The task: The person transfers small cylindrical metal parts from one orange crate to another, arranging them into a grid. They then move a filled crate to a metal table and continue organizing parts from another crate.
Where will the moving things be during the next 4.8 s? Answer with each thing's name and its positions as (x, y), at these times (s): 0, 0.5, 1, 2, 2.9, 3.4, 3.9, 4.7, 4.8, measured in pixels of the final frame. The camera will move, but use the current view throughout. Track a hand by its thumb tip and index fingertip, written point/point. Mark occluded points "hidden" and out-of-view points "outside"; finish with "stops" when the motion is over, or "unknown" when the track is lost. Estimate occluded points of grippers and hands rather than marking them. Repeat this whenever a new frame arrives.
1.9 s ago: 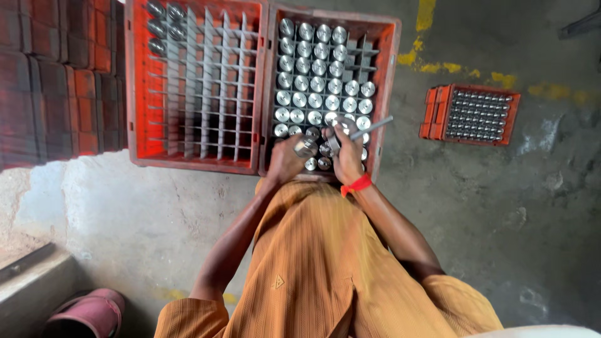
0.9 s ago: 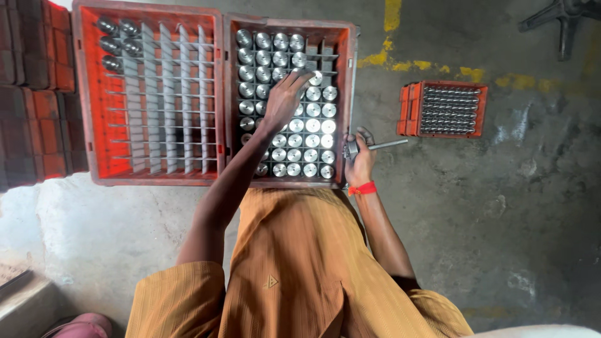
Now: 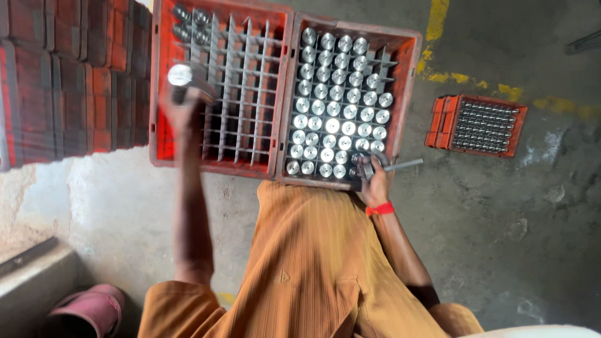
metal gauge tool with rod handle: (374, 168) (359, 161) (415, 156) (387, 178) (371, 150) (390, 156) (409, 168) (384, 181) (385, 183)
shiny metal cylinder: (182, 77) (337, 171) (359, 107) (394, 87) stops
shiny metal cylinder: (202, 36) (202, 36) (202, 36) (202, 37) (349, 156) (369, 165) (370, 69) (380, 68) (380, 68)
left hand: (205, 81)/(195, 72) (341, 184)/(337, 173) (368, 116)/(362, 92) (215, 33)/(190, 9) (346, 165)/(347, 147) (373, 176)/(365, 154) (364, 74)/(381, 54) (191, 37)/(169, 21) (190, 36)/(169, 25)
right hand: (372, 153)/(373, 149) (351, 145)/(352, 142) (416, 140)/(419, 135) (384, 163)/(385, 158) (366, 136)/(368, 133) (385, 140)/(385, 135) (409, 148)/(413, 143) (382, 167)/(381, 161) (382, 170)/(383, 164)

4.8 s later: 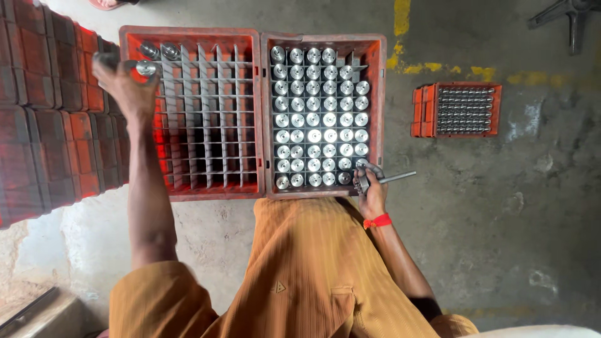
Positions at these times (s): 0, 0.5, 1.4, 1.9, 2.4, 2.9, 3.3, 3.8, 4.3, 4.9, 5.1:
metal gauge tool with rod handle: (372, 181) (349, 156) (392, 161) (380, 178) (372, 183) (345, 156) (343, 163) (402, 144) (377, 170) (372, 183) (369, 182)
shiny metal cylinder: (142, 69) (305, 161) (351, 80) (363, 72) stops
shiny metal cylinder: (170, 52) (170, 52) (170, 52) (170, 52) (166, 50) (295, 155) (326, 176) (324, 85) (348, 57) stops
shiny metal cylinder: (148, 50) (148, 50) (148, 50) (148, 50) (148, 50) (148, 50) (148, 50) (148, 50) (148, 50) (146, 50) (142, 64)
left hand: (158, 68)/(136, 60) (311, 165)/(306, 153) (357, 88)/(360, 61) (231, 69)/(223, 55) (179, 48)/(158, 39) (302, 161)/(297, 154) (332, 192)/(324, 184) (334, 95)/(322, 71) (261, 65)/(257, 55) (153, 41)/(130, 29) (166, 61)/(144, 48)
right hand: (367, 169)/(367, 163) (341, 146)/(341, 141) (388, 143)/(390, 139) (372, 163)/(375, 155) (366, 168)/(367, 163) (337, 146)/(338, 140) (330, 151)/(328, 148) (398, 126)/(400, 121) (371, 155)/(372, 147) (366, 169)/(367, 164) (362, 167)/(362, 162)

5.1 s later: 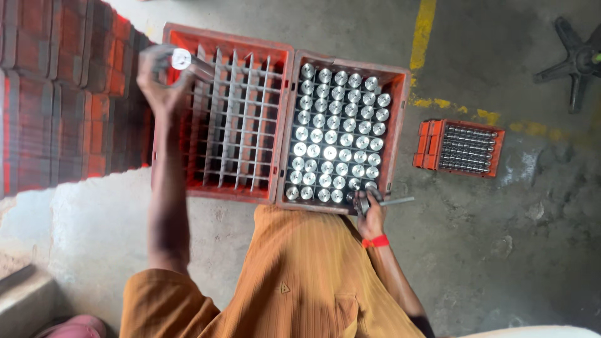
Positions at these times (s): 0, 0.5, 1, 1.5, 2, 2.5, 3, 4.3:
metal gauge tool with rod handle: (372, 204) (358, 175) (404, 177) (397, 201) (366, 226) (327, 214) (393, 223) (452, 197)
orange crate with divider grid: (341, 133) (341, 133) (341, 133) (341, 133) (336, 136) (335, 133) (354, 167) (374, 208)
shiny metal cylinder: (180, 60) (337, 185) (346, 158) (381, 86) (386, 84) stops
left hand: (203, 61)/(185, 46) (337, 196)/(336, 182) (353, 165)/(346, 143) (370, 95)/(383, 81) (312, 182)/(312, 175) (295, 203)/(303, 195) (362, 235)/(367, 220) (319, 217)/(309, 218)
right hand: (367, 188)/(367, 183) (351, 163)/(352, 159) (399, 161)/(402, 156) (397, 185)/(399, 180) (367, 209)/(351, 221) (324, 190)/(318, 193) (381, 208)/(377, 210) (427, 196)/(424, 195)

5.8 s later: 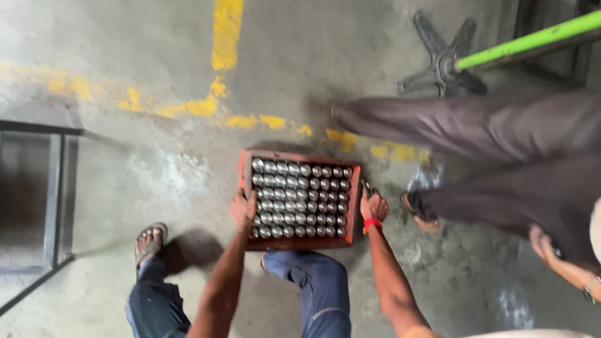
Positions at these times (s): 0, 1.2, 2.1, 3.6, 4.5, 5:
metal gauge tool with rod handle: (367, 192) outside hidden outside hidden hidden
orange crate with divider grid: (300, 200) (273, 212) stops
left hand: (263, 178)/(242, 174) outside outside outside unknown
right hand: (363, 175)/(370, 188) outside unknown

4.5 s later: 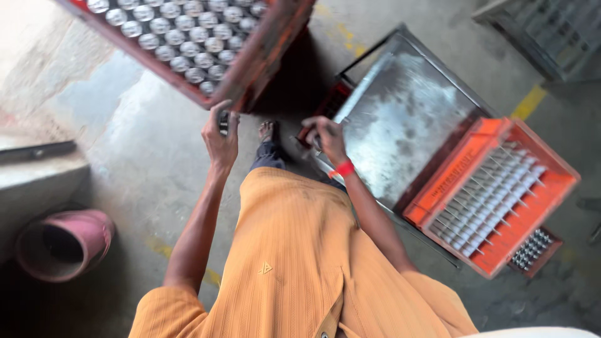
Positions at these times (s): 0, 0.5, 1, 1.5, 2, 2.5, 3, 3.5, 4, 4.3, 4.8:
metal gauge tool with rod handle: (316, 139) (253, 70) (262, 111) (345, 183) (351, 238) (347, 210) (354, 213) (476, 279) (532, 223) (522, 215) (519, 212)
orange crate with divider grid: (183, 33) (169, 12) (186, 38) (287, 119) (353, 152) (405, 139) (413, 141) (413, 141) (411, 141) (414, 150) (419, 146)
left hand: (234, 115)/(230, 105) (188, 140)/(184, 132) (171, 63)/(156, 49) (237, 73)/(234, 75) (357, 96)/(339, 87) (460, 116)/(453, 90) (459, 127)/(467, 105) (327, 139)/(316, 123) (340, 133)/(323, 125) stops
right hand: (320, 114)/(305, 120) (224, 51)/(234, 61) (241, 98)/(247, 105) (328, 177)/(333, 180) (345, 220)/(347, 220) (353, 186)/(350, 187) (365, 200)/(346, 204) (503, 268)/(497, 264) (517, 203)/(535, 199) (504, 205)/(524, 191) (505, 204)/(526, 188)

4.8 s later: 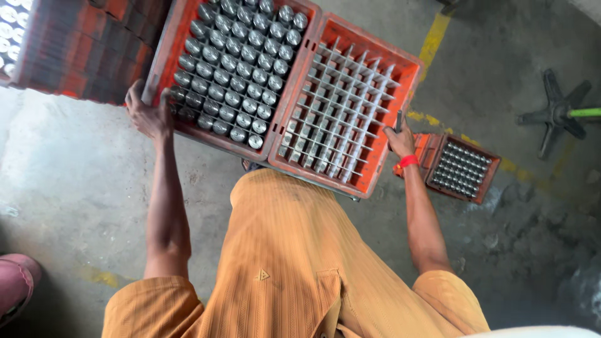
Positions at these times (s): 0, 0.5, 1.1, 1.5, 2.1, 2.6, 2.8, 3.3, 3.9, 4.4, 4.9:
metal gauge tool with rod handle: (398, 126) (396, 126) (396, 124) (394, 123) (396, 124) (418, 141) (406, 148) (329, 172) (330, 177) (343, 157) (340, 162)
shiny metal cylinder: (255, 142) (255, 142) (255, 142) (255, 142) (255, 142) (255, 142) (255, 142) (257, 144) (258, 138) (307, 151) (320, 172)
left hand: (165, 80)/(137, 74) (167, 77)/(147, 69) (166, 78)/(146, 67) (167, 73)/(145, 66) (167, 76)/(144, 68) (171, 88)/(151, 68) (227, 115)/(229, 103) (247, 138)/(266, 140) (253, 154)/(261, 143) (311, 157)/(303, 148) (319, 181)/(314, 171)
right hand: (380, 121)/(398, 100) (380, 121)/(398, 99) (381, 122)/(396, 100) (380, 123)/(398, 99) (381, 123)/(396, 100) (429, 118)/(420, 117) (423, 134)/(408, 136) (334, 155)/(323, 158) (333, 162)/(324, 164) (338, 144)/(338, 139) (334, 147)/(334, 143)

